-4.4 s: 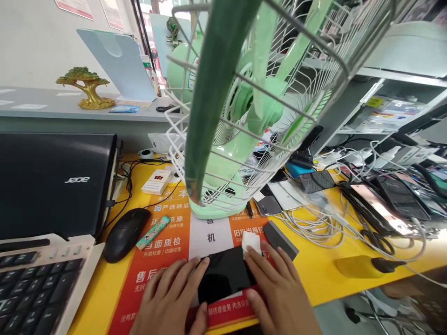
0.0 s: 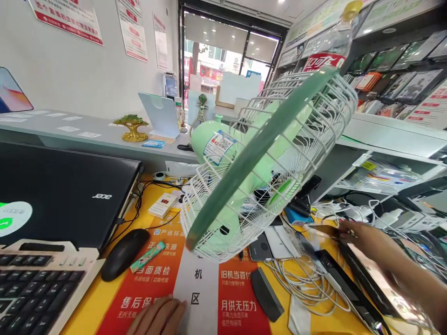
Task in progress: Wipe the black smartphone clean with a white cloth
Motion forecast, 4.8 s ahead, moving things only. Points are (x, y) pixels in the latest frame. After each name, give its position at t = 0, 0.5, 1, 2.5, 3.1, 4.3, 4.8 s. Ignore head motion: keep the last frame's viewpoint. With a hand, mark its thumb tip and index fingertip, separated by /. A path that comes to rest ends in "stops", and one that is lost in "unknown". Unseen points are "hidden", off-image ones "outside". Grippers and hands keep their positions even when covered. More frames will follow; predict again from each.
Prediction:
small white cloth: (300, 316) (300, 316) (300, 316) (225, 302) (236, 296) (198, 285) (210, 296)

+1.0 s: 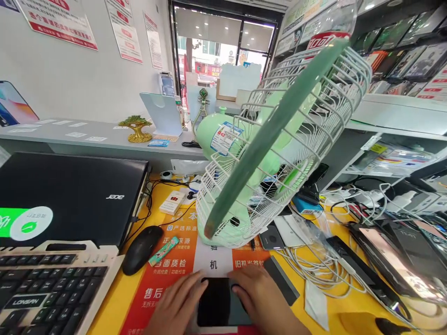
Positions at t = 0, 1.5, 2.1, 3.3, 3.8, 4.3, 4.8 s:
small white cloth: (316, 303) (242, 290) (251, 284) (214, 275) (227, 285) (210, 304) (230, 299)
right hand: (238, 288)/(227, 281) (247, 307)/(236, 298) (251, 292)/(244, 295) (212, 283)/(209, 291) (228, 292)/(223, 297) (213, 312)/(209, 319) (230, 308)/(225, 316)

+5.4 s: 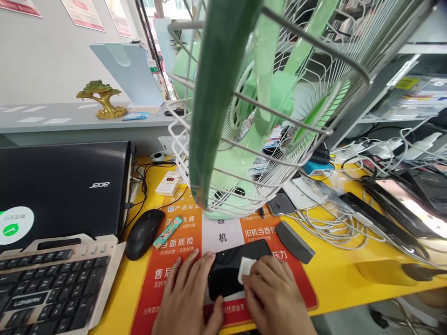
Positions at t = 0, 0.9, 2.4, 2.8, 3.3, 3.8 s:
small white cloth: (247, 270) (241, 279) (256, 261) (262, 264) (227, 279) (278, 264)
right hand: (250, 280)/(244, 286) (241, 288)/(242, 297) (253, 272)/(251, 283) (262, 272)/(260, 283) (229, 297)/(224, 294) (282, 280)/(273, 272)

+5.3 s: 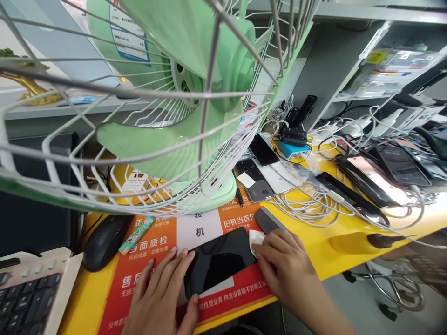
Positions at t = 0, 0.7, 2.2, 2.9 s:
small white cloth: (256, 242) (260, 245) (194, 253) (189, 245)
left hand: (186, 289)/(192, 255) (187, 289)/(190, 253) (183, 293)/(183, 254) (187, 292)/(181, 253)
right hand: (261, 250)/(253, 254) (260, 257)/(251, 252) (193, 280)/(188, 269) (189, 268)/(187, 263)

